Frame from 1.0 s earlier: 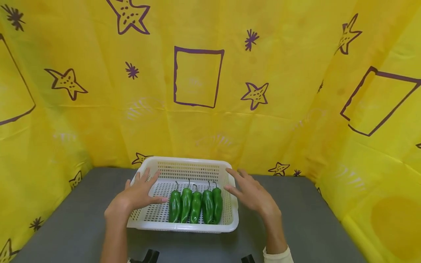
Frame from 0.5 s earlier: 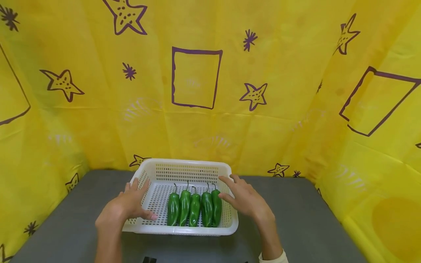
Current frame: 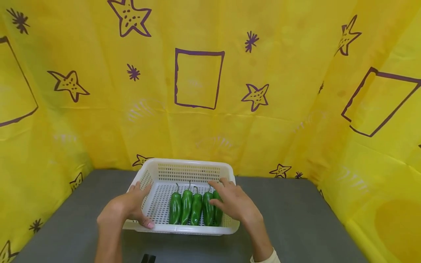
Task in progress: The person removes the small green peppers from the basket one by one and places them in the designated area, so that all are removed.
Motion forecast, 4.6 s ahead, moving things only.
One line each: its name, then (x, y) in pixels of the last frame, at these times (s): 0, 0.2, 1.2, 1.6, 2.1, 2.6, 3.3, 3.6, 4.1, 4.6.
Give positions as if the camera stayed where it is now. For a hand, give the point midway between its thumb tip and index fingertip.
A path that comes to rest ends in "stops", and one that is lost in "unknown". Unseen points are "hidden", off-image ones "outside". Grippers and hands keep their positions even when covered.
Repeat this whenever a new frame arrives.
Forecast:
small green pepper: (218, 209) (218, 209) (217, 199) (217, 199) (217, 199) (216, 199) (216, 199) (217, 198) (217, 193) (214, 188)
right hand: (206, 194) (204, 198) (210, 221) (210, 218) (210, 218) (209, 220) (210, 216) (209, 216) (211, 207) (215, 201)

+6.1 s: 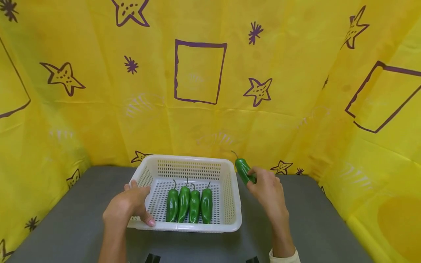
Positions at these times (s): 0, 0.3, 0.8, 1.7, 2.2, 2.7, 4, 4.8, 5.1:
small green pepper: (245, 172) (249, 182) (251, 195) (253, 203) (251, 204) (249, 205) (253, 207) stops
right hand: (247, 180) (253, 186) (256, 196) (256, 208) (254, 209) (254, 208) (235, 185) (213, 193) (206, 201)

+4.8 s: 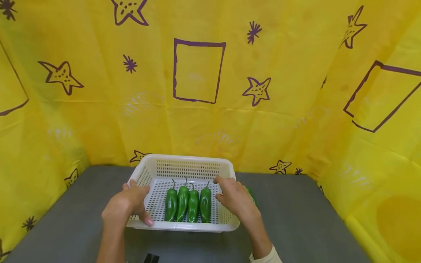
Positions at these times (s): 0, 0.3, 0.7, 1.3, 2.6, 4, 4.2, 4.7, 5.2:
small green pepper: (205, 205) (205, 205) (205, 205) (206, 205) (207, 200) (242, 179) (253, 181) (268, 196) (263, 201)
right hand: (212, 193) (205, 201) (202, 209) (199, 213) (206, 206) (242, 187) (255, 189) (271, 201) (264, 206)

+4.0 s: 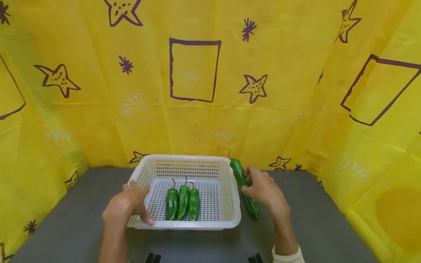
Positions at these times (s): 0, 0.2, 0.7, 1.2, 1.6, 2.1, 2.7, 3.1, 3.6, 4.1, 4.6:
small green pepper: (240, 176) (252, 178) (267, 192) (263, 198) (259, 200) stops
right hand: (242, 184) (254, 186) (271, 198) (264, 203) (260, 208) (260, 207) (255, 179) (241, 174) (216, 181) (194, 205) (186, 217)

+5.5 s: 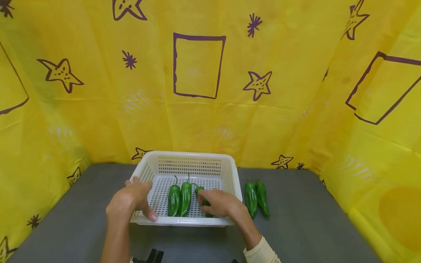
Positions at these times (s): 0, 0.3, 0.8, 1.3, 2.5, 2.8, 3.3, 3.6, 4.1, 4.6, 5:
small green pepper: (204, 200) (206, 196) (207, 188) (207, 182) (211, 173) (212, 176) (215, 173) (217, 171) (218, 174) (219, 173) (223, 172)
right hand: (197, 210) (200, 205) (200, 200) (201, 197) (206, 189) (207, 186) (213, 178) (214, 173) (219, 177) (222, 177) (224, 175)

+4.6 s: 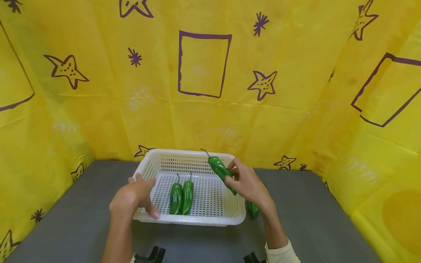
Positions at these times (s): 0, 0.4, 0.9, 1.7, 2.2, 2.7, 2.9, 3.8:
small green pepper: (222, 172) (226, 172) (234, 170) (274, 183) (277, 193) (276, 199) stops
right hand: (225, 176) (227, 174) (236, 172) (273, 181) (279, 192) (278, 201) stops

